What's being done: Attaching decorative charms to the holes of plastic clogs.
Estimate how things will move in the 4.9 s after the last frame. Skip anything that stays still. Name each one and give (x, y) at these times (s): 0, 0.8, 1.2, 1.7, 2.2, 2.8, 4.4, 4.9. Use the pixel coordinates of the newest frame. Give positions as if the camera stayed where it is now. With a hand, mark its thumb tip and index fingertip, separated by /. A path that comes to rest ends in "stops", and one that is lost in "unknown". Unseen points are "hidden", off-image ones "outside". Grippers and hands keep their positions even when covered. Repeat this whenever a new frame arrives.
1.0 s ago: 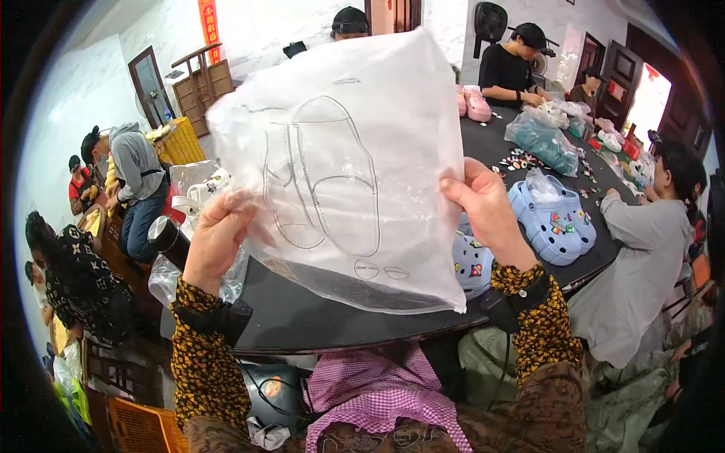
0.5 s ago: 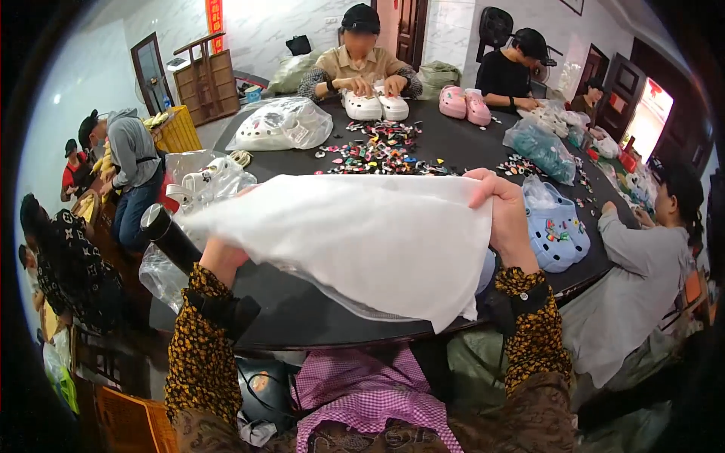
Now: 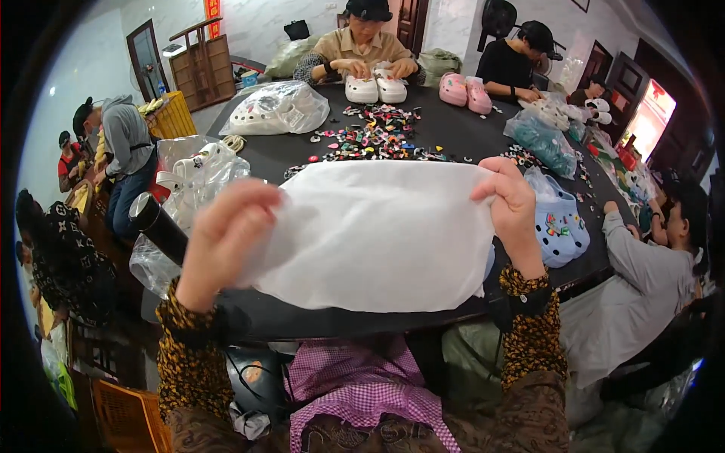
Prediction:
white translucent shoe bag: (372, 236) (408, 233) (409, 245) (324, 272) (298, 332) (328, 265) (382, 234) (394, 235)
left hand: (265, 215)/(278, 194) (376, 266)/(388, 231) (359, 274)/(350, 215) (310, 280)/(317, 259) (260, 285)/(263, 285) (313, 257)/(290, 214) (349, 243)/(358, 226) (376, 270)/(395, 247)
right hand: (494, 197)/(477, 196) (449, 259)/(445, 212) (446, 252)/(433, 216) (325, 269)/(306, 258) (353, 344)/(326, 231) (311, 302)/(311, 247) (406, 244)/(409, 226) (413, 240)/(412, 229)

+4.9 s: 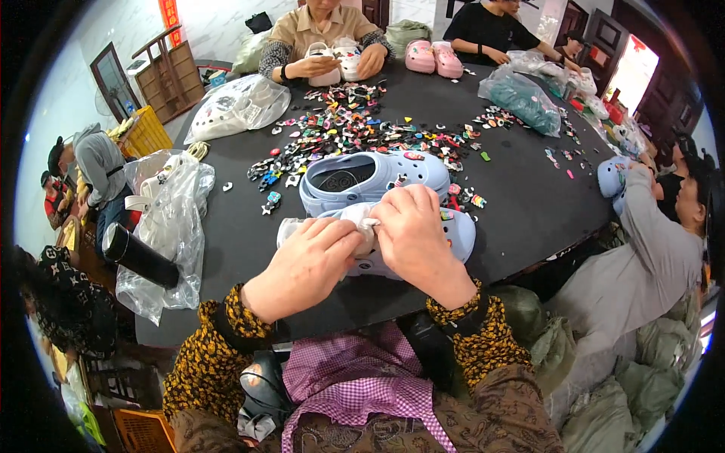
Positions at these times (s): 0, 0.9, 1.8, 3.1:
white translucent shoe bag: (358, 224) (384, 227) hidden (478, 157)
light blue clog with charms: (391, 242) (401, 239) (401, 241) (467, 171)
light blue clog with charms: (377, 177) (377, 177) (377, 177) (456, 101)
left hand: (344, 264)/(358, 238) (380, 240)/(399, 221) (401, 272)/(391, 235) (300, 311)/(299, 297)
right hand: (381, 226)/(377, 214) (409, 236)/(412, 206) (416, 226)/(417, 209) (500, 132)/(505, 122)

